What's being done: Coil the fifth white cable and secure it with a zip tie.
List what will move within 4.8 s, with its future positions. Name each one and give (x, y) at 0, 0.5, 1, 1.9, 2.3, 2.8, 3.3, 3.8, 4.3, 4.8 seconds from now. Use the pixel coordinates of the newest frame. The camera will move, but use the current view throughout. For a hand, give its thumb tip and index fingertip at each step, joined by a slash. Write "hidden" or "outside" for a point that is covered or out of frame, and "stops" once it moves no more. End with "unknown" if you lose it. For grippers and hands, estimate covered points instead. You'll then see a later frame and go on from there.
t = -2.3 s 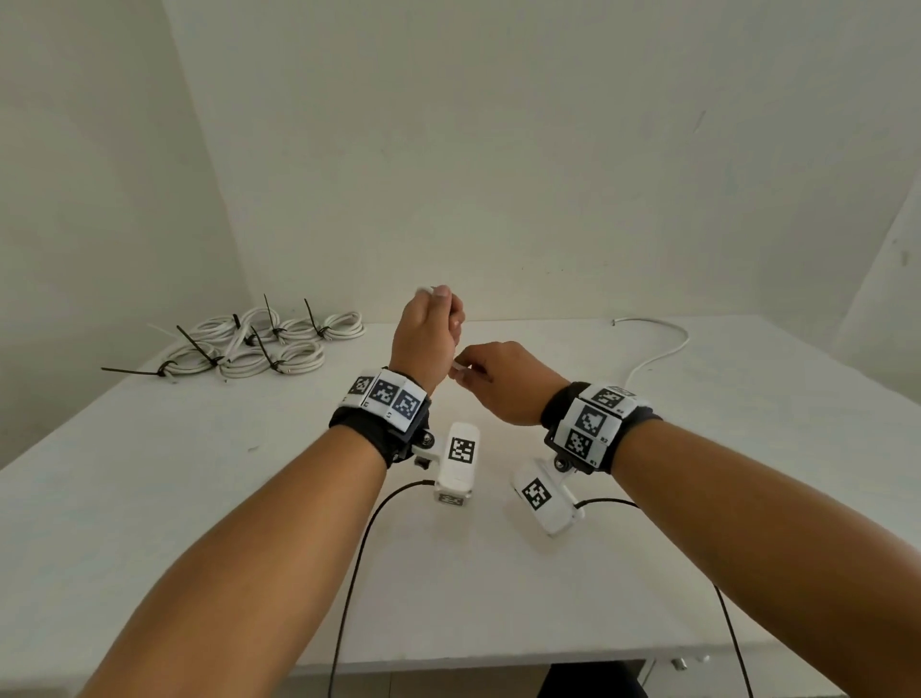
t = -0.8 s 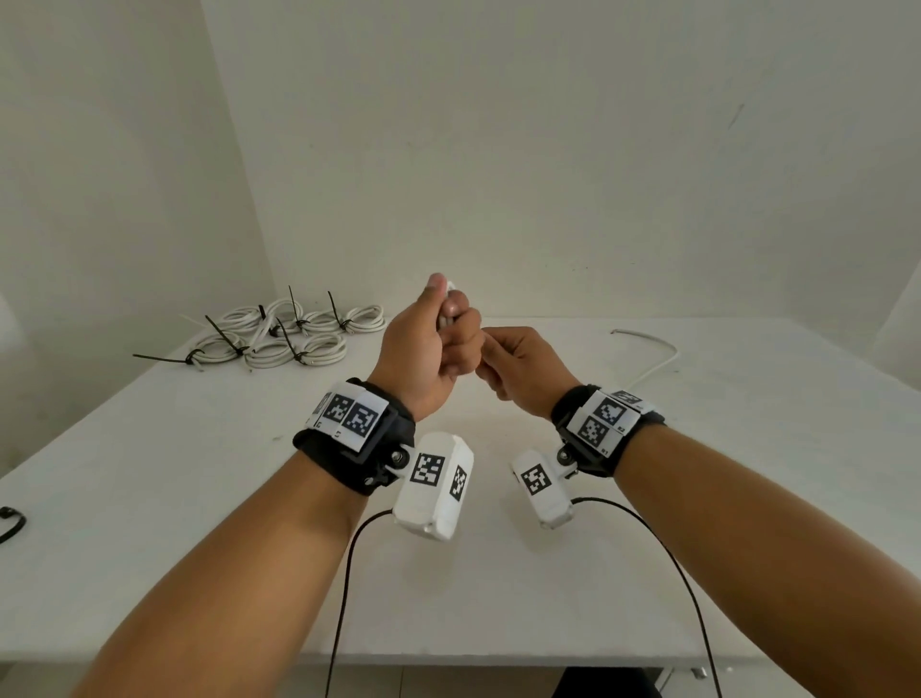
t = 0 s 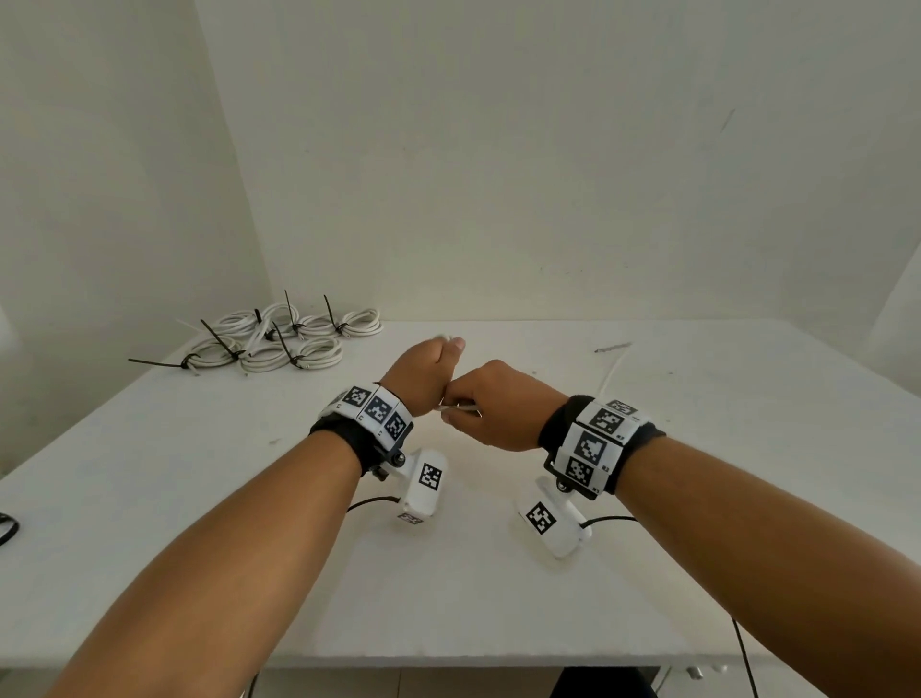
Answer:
white cable: (455, 407) (459, 382) (448, 340) (432, 326) (449, 376) (453, 345) (426, 339) (426, 342) (444, 378) (449, 346)
left hand: (459, 340)/(454, 371) (459, 361)/(454, 399) (449, 321)/(465, 355) (447, 335)/(440, 352) (449, 351)/(445, 399) (445, 316)/(448, 360) (424, 285)/(431, 308) (439, 353)/(431, 371) (444, 337)/(453, 386) (431, 287)/(428, 351)
right hand: (448, 405)/(457, 417) (464, 375)/(476, 368) (468, 320)/(466, 340) (446, 382)/(446, 388) (463, 361)/(469, 362) (476, 326)/(475, 347) (446, 375)/(430, 378) (437, 402)/(446, 414) (448, 363)/(452, 361) (464, 306)/(450, 305)

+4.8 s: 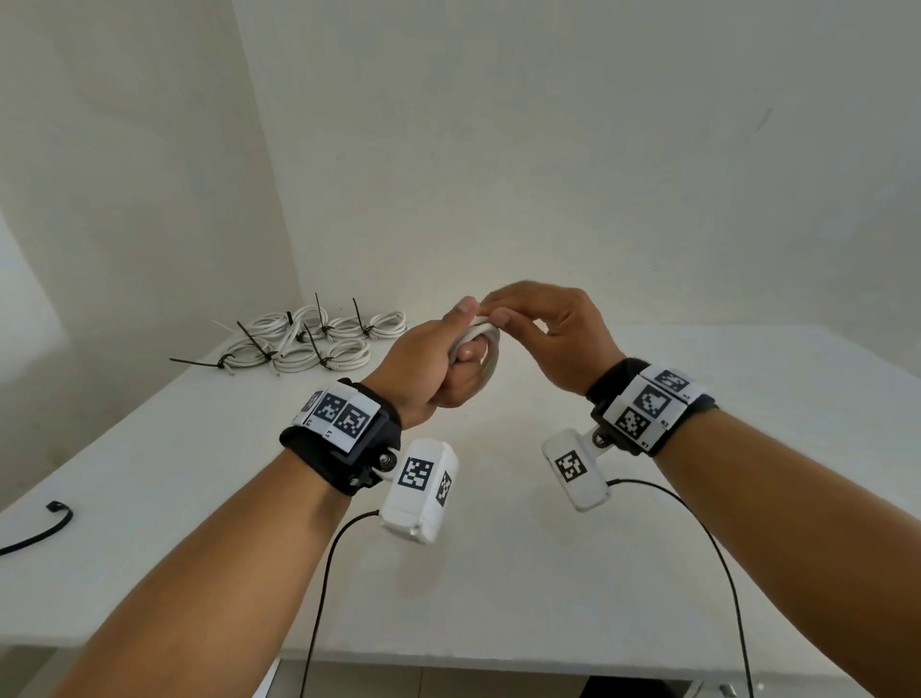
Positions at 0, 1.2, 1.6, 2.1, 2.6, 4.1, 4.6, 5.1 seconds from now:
white cable: (479, 350) (314, 383) (31, 454) outside (62, 451) (461, 405) (452, 413) (435, 403)
black zip tie: (40, 535) (40, 535) (36, 539) (31, 544) (218, 456) (469, 368) (455, 390) (428, 379)
left hand: (462, 291)/(459, 354) (292, 336)/(289, 366) outside outside (37, 424)/(20, 449) (459, 364)/(448, 391) (450, 376)/(444, 391) (424, 371)/(422, 381)
right hand: (495, 310)/(480, 309) (310, 358)/(292, 339) (94, 436)/(109, 436) (28, 546)/(20, 531) (201, 440)/(220, 452) (457, 366)/(458, 365) (457, 361)/(469, 355) (431, 382)/(459, 398)

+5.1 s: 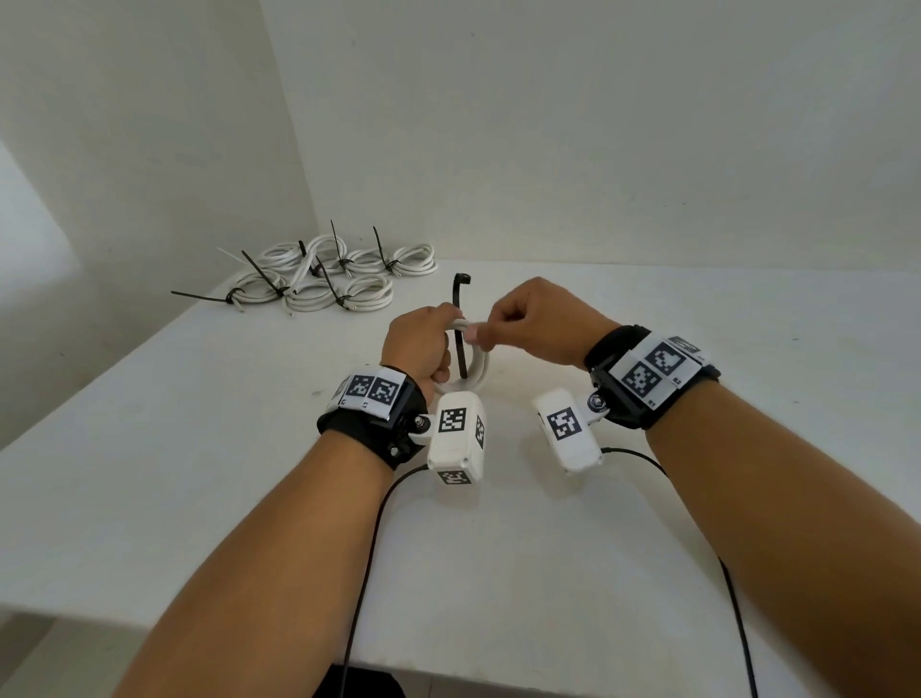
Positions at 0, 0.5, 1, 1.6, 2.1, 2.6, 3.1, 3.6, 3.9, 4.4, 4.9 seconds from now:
white cable: (466, 358) (465, 358) (472, 378) (477, 378) (483, 361) (464, 352) (474, 343) (478, 328) (458, 330) (476, 335) (473, 338)
black zip tie: (458, 325) (455, 312) (472, 332) (492, 324) (496, 320) (477, 319) (485, 320) (496, 329) (469, 303) (489, 312) (475, 297)
left hand: (455, 318)/(452, 331) (454, 316)/(450, 332) (466, 332)/(472, 351) (485, 320)/(499, 329) (484, 296)/(506, 309) (459, 291)/(476, 305) (469, 296)/(483, 318) (483, 304)/(495, 318) (461, 298)/(473, 305) (476, 303)/(494, 308) (468, 290)/(485, 289)
right hand: (463, 333)/(497, 354) (465, 361)/(488, 369) (471, 317)/(478, 326) (486, 295)/(495, 271) (489, 280)/(494, 274) (480, 296)/(477, 296) (486, 292)/(480, 296) (486, 299)/(493, 303) (466, 315)/(485, 317) (481, 307)/(499, 323) (476, 300)/(491, 314)

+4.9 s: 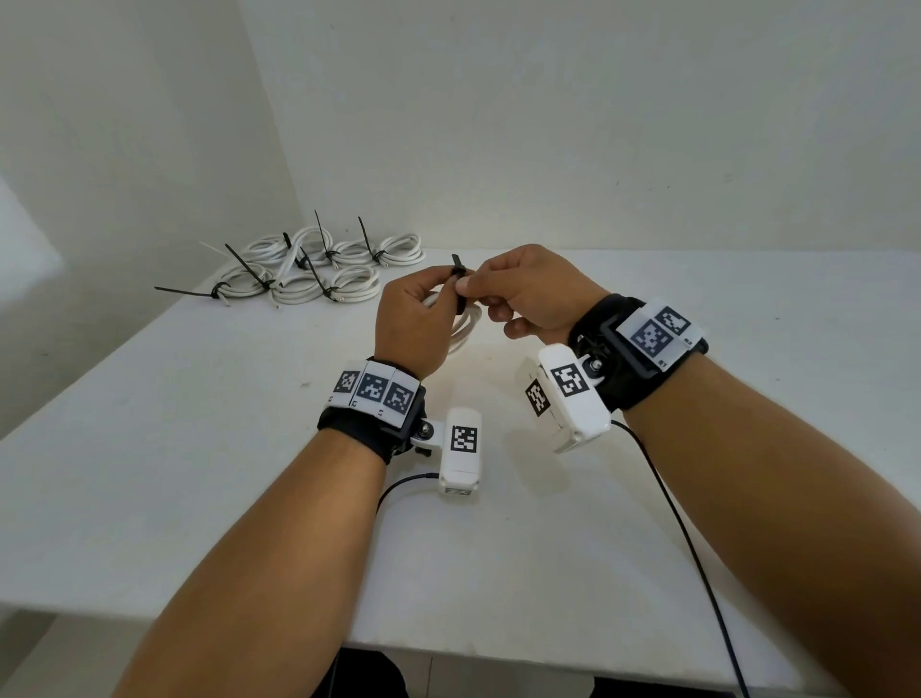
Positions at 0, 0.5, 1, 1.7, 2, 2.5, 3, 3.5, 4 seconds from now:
white cable: (460, 325) (476, 341) (494, 342) (505, 347) (504, 343) (459, 325) (425, 290) (380, 267) (395, 288)
black zip tie: (459, 282) (479, 283) (497, 272) (506, 264) (503, 256) (453, 265) (423, 229) (376, 268) (383, 283)
left hand: (454, 278)/(471, 276) (473, 287)/(496, 288) (483, 277)/(499, 310) (497, 281)/(489, 309) (503, 302)/(493, 307) (458, 282)/(453, 283) (358, 352)/(316, 315) (353, 391)/(312, 332) (352, 391)/(314, 331)
right hand: (461, 287)/(477, 301) (471, 257)/(473, 289) (496, 236)/(491, 265) (496, 247)/(498, 277) (496, 241)/(492, 272) (469, 276)/(459, 297) (433, 284)/(428, 276) (396, 271)/(395, 263) (390, 296)/(401, 281)

